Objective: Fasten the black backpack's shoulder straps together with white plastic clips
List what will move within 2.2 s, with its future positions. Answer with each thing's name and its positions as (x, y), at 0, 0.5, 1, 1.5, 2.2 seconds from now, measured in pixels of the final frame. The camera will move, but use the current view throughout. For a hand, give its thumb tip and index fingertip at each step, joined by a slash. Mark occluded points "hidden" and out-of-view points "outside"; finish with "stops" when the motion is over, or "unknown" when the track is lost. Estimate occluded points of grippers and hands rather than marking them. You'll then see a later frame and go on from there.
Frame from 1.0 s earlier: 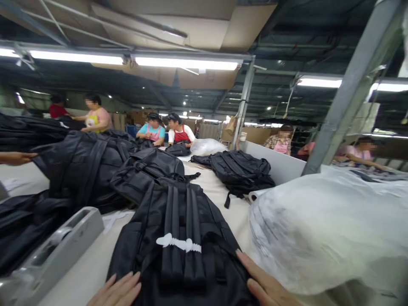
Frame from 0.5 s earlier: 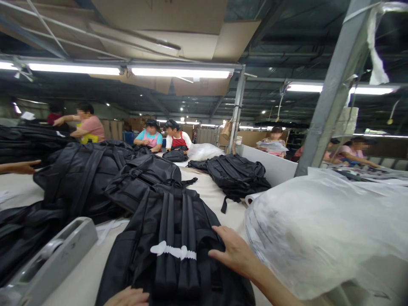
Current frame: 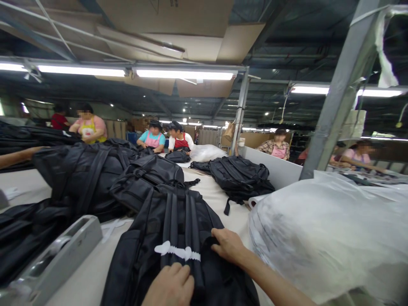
left hand: (185, 297)/(189, 286) (188, 267)/(199, 261) (201, 266)/(213, 258) (210, 266)/(220, 258) (191, 302)/(199, 265)
right hand: (216, 249)/(213, 241) (218, 244)/(212, 237) (207, 233)/(206, 239) (200, 248)/(196, 251) (205, 256)/(206, 250)

